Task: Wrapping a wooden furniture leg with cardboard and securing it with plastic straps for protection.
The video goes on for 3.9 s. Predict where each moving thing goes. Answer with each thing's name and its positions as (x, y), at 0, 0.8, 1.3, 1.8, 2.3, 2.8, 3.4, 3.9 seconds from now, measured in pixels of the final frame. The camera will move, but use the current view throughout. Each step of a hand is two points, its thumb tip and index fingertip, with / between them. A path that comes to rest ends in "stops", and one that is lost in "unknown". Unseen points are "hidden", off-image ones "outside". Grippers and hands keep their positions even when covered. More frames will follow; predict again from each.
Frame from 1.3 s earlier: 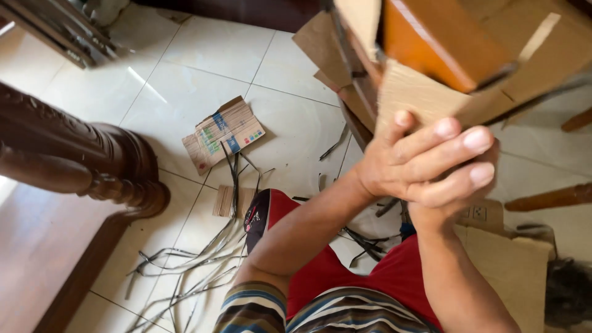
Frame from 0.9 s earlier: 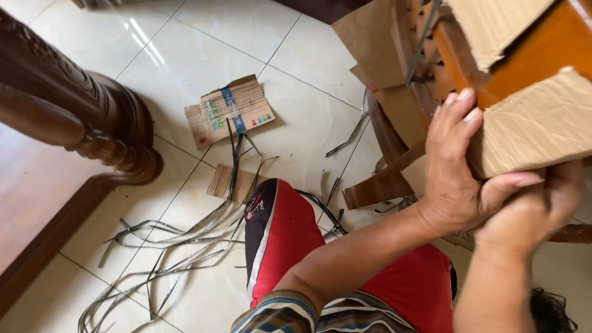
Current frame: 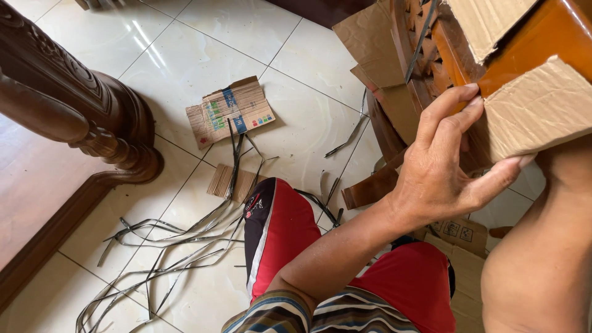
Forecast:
folded brown cardboard piece: (536, 109) (509, 126) (515, 125) (521, 126) (473, 127) (420, 139) (427, 146) (395, 151)
black plastic strap: hidden (503, 199) (498, 196) (502, 190) (497, 170) (492, 151) (536, 148) (522, 135)
left hand: (516, 164)/(477, 104) (530, 146)/(482, 98) (539, 151)/(484, 100) (536, 154)/(487, 103) (513, 147)/(482, 111) (451, 161)/(429, 157) (450, 154)/(433, 143) (406, 166)/(409, 147)

